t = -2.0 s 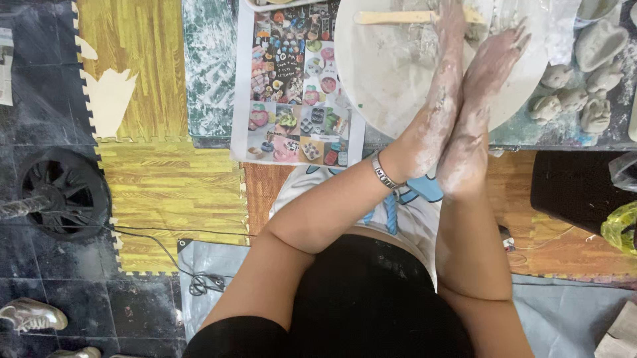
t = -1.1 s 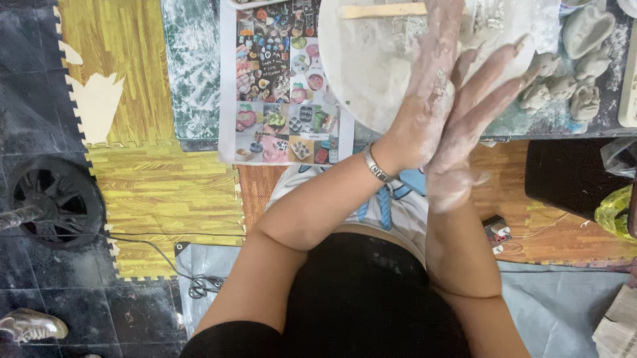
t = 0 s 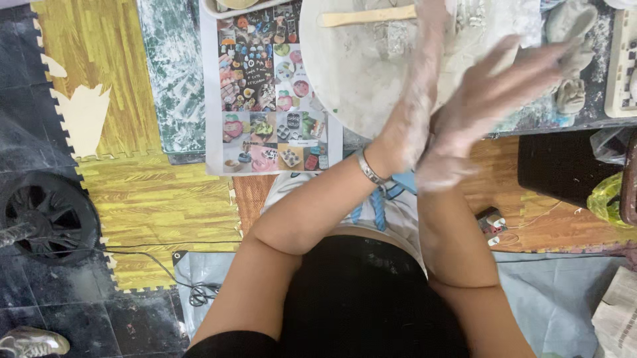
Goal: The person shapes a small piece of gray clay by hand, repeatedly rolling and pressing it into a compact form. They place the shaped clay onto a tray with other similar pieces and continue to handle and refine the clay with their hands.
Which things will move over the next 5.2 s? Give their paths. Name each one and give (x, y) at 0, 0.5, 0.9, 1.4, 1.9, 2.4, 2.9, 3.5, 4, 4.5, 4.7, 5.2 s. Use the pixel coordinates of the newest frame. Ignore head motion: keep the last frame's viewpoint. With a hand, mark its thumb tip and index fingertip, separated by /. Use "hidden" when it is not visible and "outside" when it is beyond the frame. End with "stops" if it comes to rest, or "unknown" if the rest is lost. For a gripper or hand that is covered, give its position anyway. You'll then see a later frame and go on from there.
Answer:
gray clay piece: hidden hidden hidden hidden hidden hidden hidden hidden hidden (399, 50) (391, 54) (375, 74)
left hand: (415, 89)/(431, 18) (423, 79)/(491, 100) (348, 109)/(394, 116) (233, 117)/(264, 120) (223, 117)/(251, 115) (246, 105)/(279, 98) (361, 81)/(388, 64) (316, 46)/(374, 21) (338, 61)/(407, 9) (388, 50)/(390, 32) (379, 56)/(386, 37) (390, 67)/(391, 42)
right hand: (459, 132)/(540, 50) (402, 178)/(448, 103) (517, 177)/(577, 113) (549, 206)/(552, 199) (543, 192)/(543, 189) (521, 196)/(518, 194) (428, 157)/(448, 111) (355, 115)/(348, 75) (376, 101)/(375, 80) (413, 53)/(405, 51) (405, 55)/(413, 31) (503, 82)/(526, 72)

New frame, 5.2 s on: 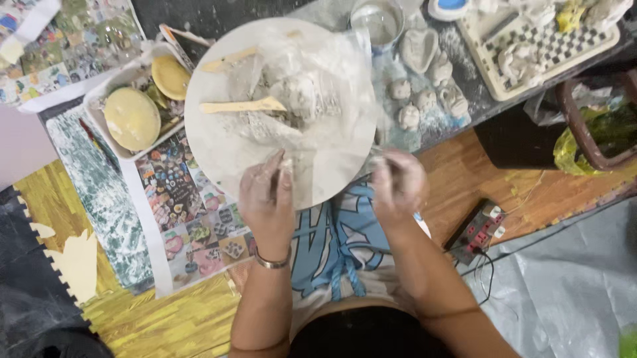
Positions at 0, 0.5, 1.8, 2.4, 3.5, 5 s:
gray clay piece: (276, 179) (287, 190) (311, 229) (304, 202) (286, 208) (277, 203)
left hand: (286, 169)/(278, 153) (301, 187)/(282, 165) (313, 223)/(306, 209) (285, 198)/(299, 194) (302, 193)/(301, 203) (290, 193)/(293, 197)
right hand: (374, 152)/(383, 143) (377, 144)/(384, 140) (311, 218)/(317, 209) (315, 185)/(309, 187) outside outside

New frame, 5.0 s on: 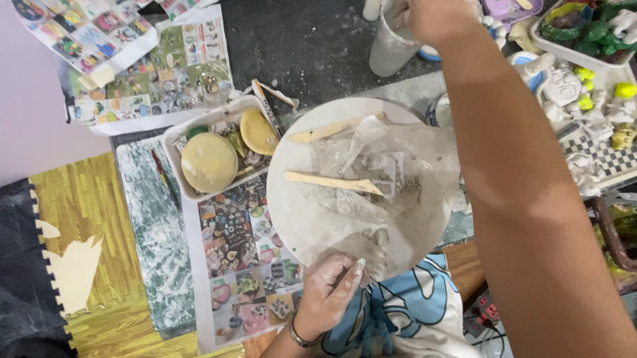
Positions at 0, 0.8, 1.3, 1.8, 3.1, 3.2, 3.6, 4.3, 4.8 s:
gray clay piece: (340, 277) (337, 283) (357, 198) (362, 234) (366, 241) (364, 242) (351, 237) (321, 234) (320, 230)
left hand: (357, 270)/(357, 272) (351, 270)/(356, 280) (343, 234)/(338, 215) (358, 232)/(358, 244) (357, 243)/(358, 236) (362, 243)/(356, 231) (346, 238)/(351, 227) (296, 214)/(318, 214) (289, 215)/(326, 215)

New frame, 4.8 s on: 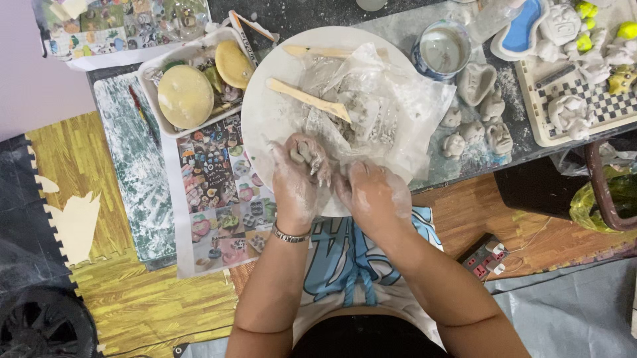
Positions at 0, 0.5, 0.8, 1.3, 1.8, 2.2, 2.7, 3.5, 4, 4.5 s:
gray clay piece: (302, 157) (316, 162) (319, 165) (317, 158) (327, 156) (318, 171) (316, 174) hidden hidden hidden
wooden modeling tool with flared tip: (309, 99) (309, 99) (309, 99) (309, 99) (309, 99) (309, 99) (309, 99) (268, 96) (281, 109) (281, 109)
left hand: (271, 141)/(308, 143) (298, 141)/(316, 153) (296, 144)/(319, 144) (332, 153)/(331, 144) (315, 148)/(321, 136) (303, 152)/(318, 160) (301, 163)/(315, 173) (326, 195)/(311, 132) (371, 234)/(341, 153) (365, 250)/(357, 172)
right hand: (339, 174)/(349, 170) (342, 181)/(358, 169) (347, 171)/(354, 167) (335, 172)/(338, 165) (335, 172)/(354, 157) (352, 166)/(351, 150) (348, 164)/(350, 147) (360, 182)/(316, 153) (367, 180)/(347, 141) (445, 135)/(404, 141)

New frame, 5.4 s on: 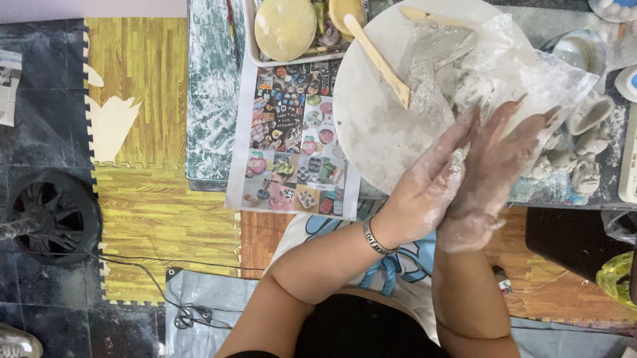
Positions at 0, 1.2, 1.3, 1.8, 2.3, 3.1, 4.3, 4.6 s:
gray clay piece: hidden hidden hidden hidden (429, 200) (464, 186) (427, 191) (391, 173)
left hand: (463, 167)/(472, 114) (504, 278)/(482, 171) (493, 290)/(475, 193) (444, 195)/(452, 193) (386, 148)/(451, 125) (387, 159)/(441, 118) (409, 156)/(452, 154) (357, 139)/(395, 170)
right hand: (532, 147)/(515, 131) (498, 272)/(529, 186) (493, 280)/(520, 192) (497, 302)/(546, 205) (481, 261)/(535, 186) (523, 160)/(524, 137) (479, 242)/(542, 147) (500, 130)/(543, 101)

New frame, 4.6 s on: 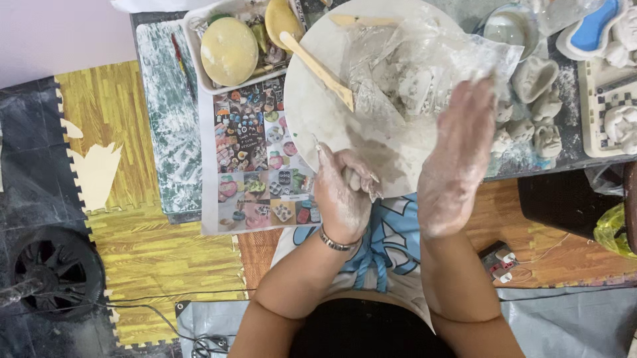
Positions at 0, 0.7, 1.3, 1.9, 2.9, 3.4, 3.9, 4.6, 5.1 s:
gray clay piece: (353, 179) (379, 181) (388, 199) (425, 293) (373, 327) (374, 328) (379, 318) (382, 315) hidden
left hand: (316, 152)/(356, 176) (349, 199)/(342, 125) (363, 228)/(330, 135) (360, 337)/(387, 272) (346, 343)/(363, 302) (349, 331)/(366, 292) (350, 328)/(365, 294) (353, 311)/(367, 282) outside/(396, 323)
right hand: (439, 124)/(459, 94) (383, 200)/(370, 140) (390, 200)/(385, 159) (441, 265)/(413, 243) (378, 320)/(369, 316) (388, 318)/(383, 324) (384, 328)/(377, 287) (407, 313)/(381, 282) outside/(433, 288)

